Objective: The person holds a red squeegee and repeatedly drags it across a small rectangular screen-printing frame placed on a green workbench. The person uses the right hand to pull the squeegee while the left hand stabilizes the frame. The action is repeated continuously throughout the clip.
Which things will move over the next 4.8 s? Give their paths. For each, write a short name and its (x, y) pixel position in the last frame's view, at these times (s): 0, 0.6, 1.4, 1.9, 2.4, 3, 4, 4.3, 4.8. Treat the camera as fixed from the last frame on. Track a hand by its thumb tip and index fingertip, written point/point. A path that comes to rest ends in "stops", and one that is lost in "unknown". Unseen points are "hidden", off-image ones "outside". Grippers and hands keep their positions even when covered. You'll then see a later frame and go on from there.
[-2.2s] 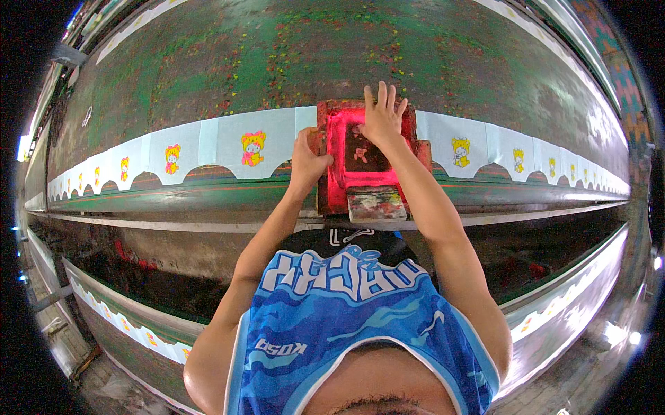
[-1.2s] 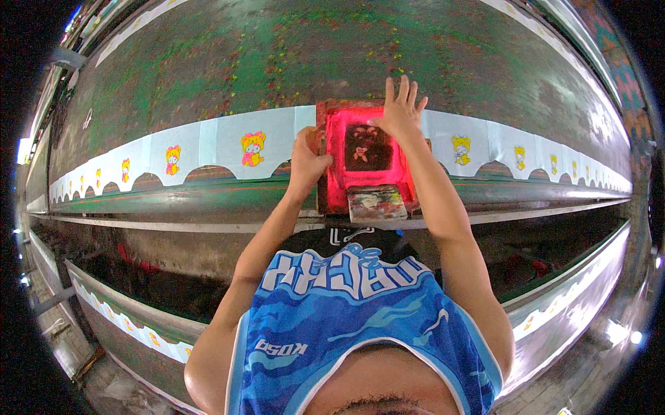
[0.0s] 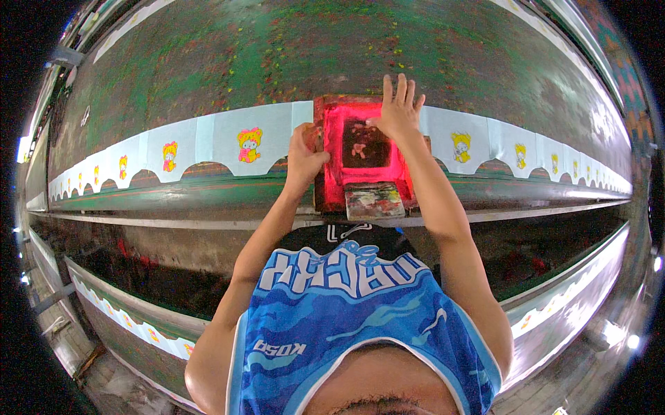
red wooden screen-printing frame: (365, 153) (366, 152) (365, 152) (364, 153) (362, 151) (365, 153) (366, 153) (365, 153) (425, 147)
small ink-stained squeegee: (374, 200) (374, 200) (374, 200) (372, 204) (368, 186) (381, 187) (369, 152) (368, 181) (429, 175)
left hand: (325, 153)/(312, 126) (325, 153)/(312, 126) (326, 157)/(312, 129) (319, 152)/(307, 124) (320, 151)/(308, 125) (323, 151)/(310, 125) (322, 154)/(310, 127) (322, 151)/(308, 125) (386, 148)/(372, 119)
right hand: (369, 123)/(385, 77) (381, 100)/(409, 66) (427, 91)/(439, 75) (387, 216)/(381, 196) (385, 197)/(376, 181) (401, 190)/(390, 179) (385, 162)/(377, 147) (378, 190)/(374, 175) (439, 186)/(436, 171)

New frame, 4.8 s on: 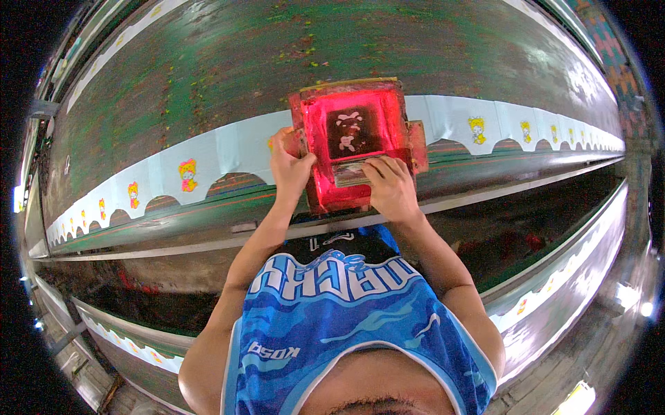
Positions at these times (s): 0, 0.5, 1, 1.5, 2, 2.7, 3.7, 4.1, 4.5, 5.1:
red wooden screen-printing frame: (352, 143) (389, 145) (389, 146) (390, 147) (391, 147) (463, 137) (463, 140) (466, 141) (466, 141) (505, 137)
small ink-stained squeegee: (359, 172) (393, 169) (395, 179) (388, 122) (397, 172) (467, 160) (466, 148) (461, 111) (470, 164) (507, 157)
left hand: (309, 153)/(290, 128) (348, 151)/(330, 127) (348, 152)/(332, 128) (352, 151)/(335, 129) (350, 152)/(334, 128) (432, 140)/(418, 116) (436, 143)/(422, 120) (439, 143)/(427, 120) (439, 144)/(424, 120) (484, 141)/(474, 116)
right hand: (371, 182)/(364, 167) (410, 176)/(403, 164) (412, 186)/(407, 173) (401, 127)/(398, 118) (412, 175)/(406, 164) (482, 168)/(479, 156) (481, 155)/(479, 144) (478, 116)/(474, 108) (485, 168)/(481, 158) (521, 164)/(520, 153)

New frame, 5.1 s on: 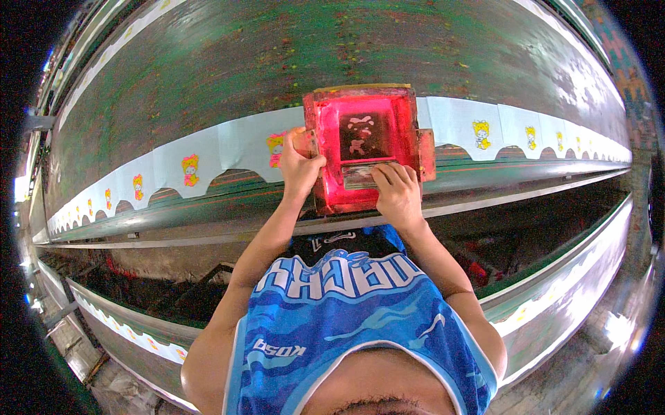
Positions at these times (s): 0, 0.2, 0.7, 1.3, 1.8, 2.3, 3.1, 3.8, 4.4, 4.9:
red wooden screen-printing frame: (364, 147) (387, 146) (388, 147) (390, 148) (391, 150) (395, 147) (465, 143) (467, 144) (468, 145) (476, 141)
small ink-stained squeegee: (369, 175) (394, 172) (398, 171) (396, 155) (395, 129) (403, 175) (479, 166) (479, 167) (477, 128) (489, 165)
left hand: (319, 158)/(300, 129) (348, 156)/(329, 127) (346, 150)/(328, 125) (351, 153)/(335, 127) (355, 153)/(338, 128) (356, 154)/(340, 127) (437, 146)/(424, 121) (438, 145)/(426, 122) (439, 146)/(429, 123) (451, 147)/(438, 122)
right hand: (381, 186)/(374, 171) (405, 183)/(400, 167) (407, 180)/(402, 167) (405, 162)/(399, 151) (406, 138)/(399, 127) (414, 183)/(409, 170) (486, 174)/(483, 163) (484, 175)/(482, 163) (484, 137)/(480, 127) (495, 174)/(493, 162)

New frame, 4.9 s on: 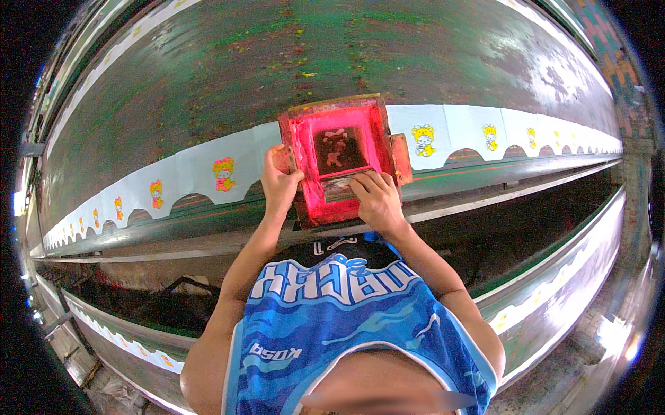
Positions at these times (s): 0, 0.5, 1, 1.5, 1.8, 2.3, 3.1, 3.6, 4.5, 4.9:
red wooden screen-printing frame: (341, 158) (413, 150) (411, 151) (415, 152) (416, 152) (416, 151) (474, 146) stops
small ink-stained squeegee: (348, 187) (424, 175) (426, 174) (422, 148) (418, 118) (429, 175) (488, 165) (491, 168) (486, 142) (494, 166)
left hand: (301, 171)/(285, 146) (377, 156)/(361, 131) (374, 156)/(360, 133) (381, 154)/(365, 132) (382, 156)/(371, 134) (383, 158)/(366, 133) (451, 150)/(438, 126) (448, 149)/(439, 126) (451, 150)/(440, 129) (457, 149)/(445, 126)
right hand: (360, 196)/(353, 183) (433, 184)/(429, 169) (433, 184)/(430, 171) (432, 155)/(426, 144) (426, 122)/(422, 115) (436, 184)/(433, 171) (494, 173)/(491, 161) (497, 177)/(494, 166) (493, 148)/(490, 140) (500, 172)/(497, 162)

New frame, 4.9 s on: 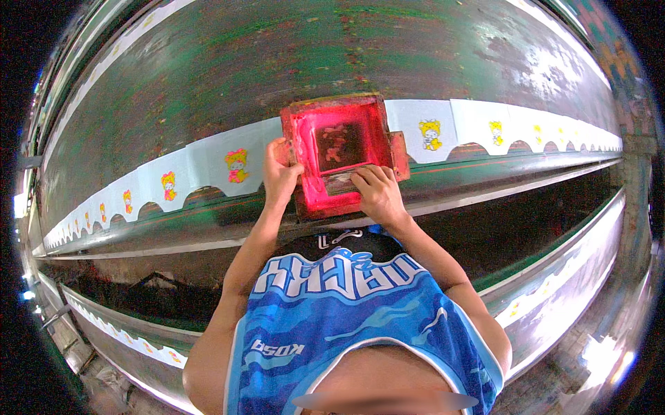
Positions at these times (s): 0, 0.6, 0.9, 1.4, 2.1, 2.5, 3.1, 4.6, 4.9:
red wooden screen-printing frame: (341, 155) (420, 144) (418, 145) (420, 146) (422, 146) (429, 141) (484, 140) (481, 142) (492, 138)
small ink-stained squeegee: (350, 182) (432, 167) (434, 166) (434, 178) (432, 148) (444, 167) (496, 159) (498, 163) (508, 159)
left hand: (302, 165)/(287, 140) (384, 149)/(370, 124) (382, 149)/(368, 125) (384, 150)/(370, 127) (390, 151)/(374, 128) (395, 150)/(381, 125) (461, 144)/(450, 121) (458, 146)/(446, 124) (470, 144)/(462, 120)
right hand: (363, 188)/(355, 176) (439, 177)/(436, 162) (441, 175)/(437, 162) (438, 186)/(437, 174) (440, 154)/(435, 145) (453, 175)/(450, 163) (501, 166)/(499, 156) (502, 167)/(500, 158) (514, 166)/(512, 156)

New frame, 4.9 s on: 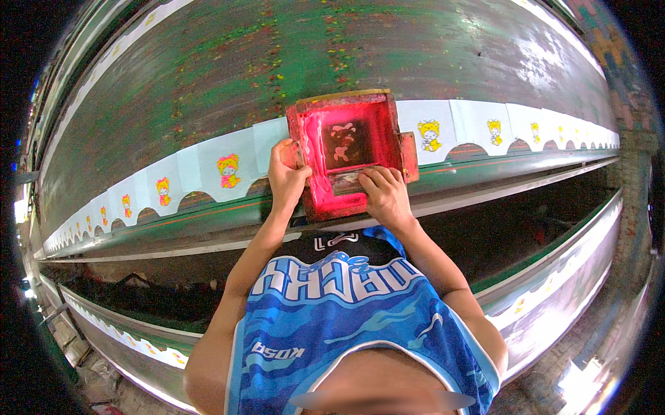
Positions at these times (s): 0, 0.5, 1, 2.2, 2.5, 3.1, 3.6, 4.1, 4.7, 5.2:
red wooden screen-printing frame: (346, 153) (419, 143) (418, 146) (423, 147) (423, 144) (481, 138) (479, 140) (480, 141) (478, 142) (497, 137)
small ink-stained squeegee: (356, 182) (431, 167) (435, 168) (436, 171) (440, 172) (494, 161) (496, 161) (490, 135) (495, 161) (512, 160)
left hand: (306, 167)/(290, 141) (385, 153)/(370, 130) (380, 154)/(368, 127) (387, 155)/(373, 129) (389, 154)/(375, 128) (455, 143)/(445, 118) (456, 143)/(444, 121) (458, 145)/(445, 124) (454, 147)/(442, 126) (475, 143)/(467, 118)
right hand: (369, 189)/(362, 176) (440, 176)/(436, 164) (441, 177)/(438, 165) (442, 176)/(440, 165) (446, 179)/(444, 167) (496, 171)/(497, 158) (500, 170)/(500, 159) (494, 141)/(492, 133) (498, 165)/(497, 156) (516, 167)/(516, 158)

